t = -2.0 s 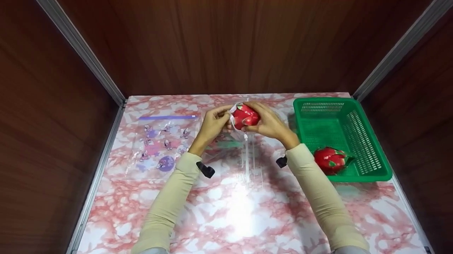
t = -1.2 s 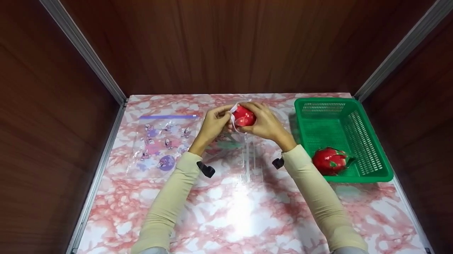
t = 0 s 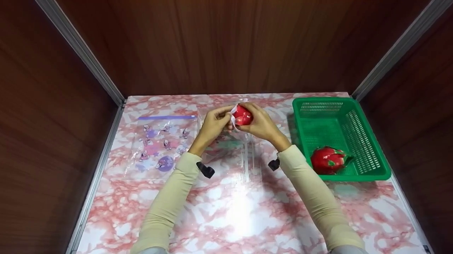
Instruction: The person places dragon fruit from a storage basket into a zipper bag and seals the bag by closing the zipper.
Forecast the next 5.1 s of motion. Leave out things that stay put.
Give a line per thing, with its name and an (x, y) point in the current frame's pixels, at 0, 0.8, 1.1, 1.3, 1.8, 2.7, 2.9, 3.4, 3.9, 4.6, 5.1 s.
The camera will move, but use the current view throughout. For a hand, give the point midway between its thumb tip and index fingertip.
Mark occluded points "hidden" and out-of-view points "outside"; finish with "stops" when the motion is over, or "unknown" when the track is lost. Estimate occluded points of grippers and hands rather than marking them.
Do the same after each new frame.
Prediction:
red dragon fruit: (242, 116) (240, 117) (237, 120) (237, 121) (237, 121) (239, 119) (240, 118) (239, 121) (223, 121) (227, 132) (231, 134)
left hand: (238, 109) (239, 110) (239, 111) (240, 111) (238, 110) (239, 110) (240, 111) (242, 114) (242, 115) (240, 112) (244, 115)
right hand: (241, 113) (241, 116) (241, 118) (238, 120) (239, 120) (240, 116) (241, 116) (245, 119) (242, 115) (240, 121) (246, 127)

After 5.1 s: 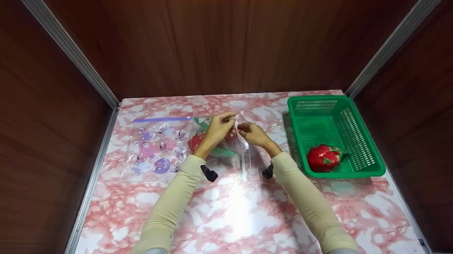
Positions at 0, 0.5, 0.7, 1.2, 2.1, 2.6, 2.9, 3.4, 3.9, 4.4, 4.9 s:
clear zipper bag with green bunny print: (222, 140) (222, 139) (223, 138) (223, 139) (225, 140) (225, 140) (225, 140) (226, 139) (227, 139) (232, 140) (234, 137)
red dragon fruit: (198, 143) (201, 143) (201, 143) (199, 142) (199, 141) (199, 141) (198, 140) (198, 141) (209, 150) (220, 159) (229, 160)
left hand: (240, 115) (246, 120) (247, 119) (243, 114) (245, 113) (248, 119) (247, 118) (244, 120) (239, 114) (232, 108) (222, 104)
right hand: (241, 127) (245, 133) (247, 133) (255, 134) (255, 156) (255, 159) (254, 160) (255, 159) (262, 150) (269, 136) (271, 123)

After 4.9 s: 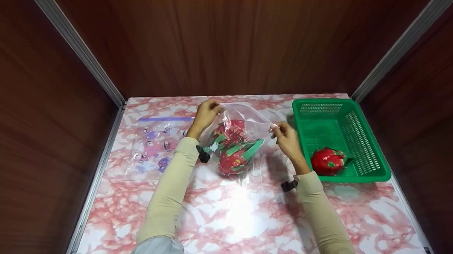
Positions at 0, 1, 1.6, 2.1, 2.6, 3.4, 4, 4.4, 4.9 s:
red dragon fruit: (232, 161) (251, 145) (251, 148) (251, 150) (252, 152) (250, 153) stops
left hand: (226, 105) (213, 106) (207, 111) (206, 115) (207, 112) (207, 103) (255, 93) (272, 97) (273, 105)
right hand: (275, 125) (285, 112) (283, 109) (280, 111) (278, 112) (273, 112) stops

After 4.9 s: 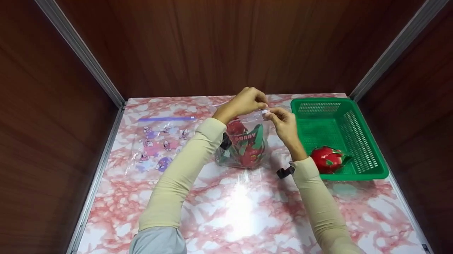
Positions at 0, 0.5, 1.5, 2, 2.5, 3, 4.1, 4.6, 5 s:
red dragon fruit: (249, 155) (249, 154) (250, 155) (253, 154) (255, 153) (256, 153) stops
left hand: (271, 104) (269, 108) (265, 111) (257, 111) (253, 112) (246, 112) (243, 115) (235, 116) (233, 116)
right hand: (269, 111) (269, 110) (271, 111) (273, 111) (275, 111) (280, 111) (282, 114) (286, 113) (288, 113)

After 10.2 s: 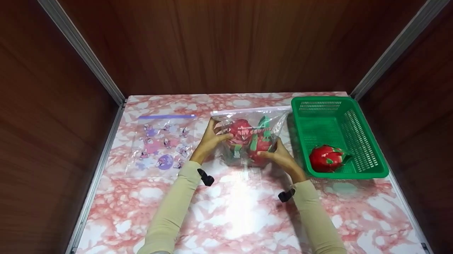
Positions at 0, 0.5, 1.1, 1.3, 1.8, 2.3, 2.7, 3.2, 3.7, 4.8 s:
clear zipper bag with green bunny print: (250, 136) (250, 136) (250, 136) (251, 135) (250, 133) (249, 128) (248, 125) (248, 123) (247, 120) (245, 112)
red dragon fruit: (240, 132) (240, 133) (241, 133) (242, 131) (240, 129) (238, 126) (237, 123) (238, 118) (237, 114) (237, 105)
red dragon fruit: (260, 149) (260, 150) (260, 152) (260, 152) (259, 149) (257, 139) (258, 136) (259, 132) (258, 129) (255, 121)
right hand: (268, 142) (267, 143) (267, 142) (268, 141) (267, 140) (268, 135) (268, 135) (269, 129) (268, 126) (267, 117)

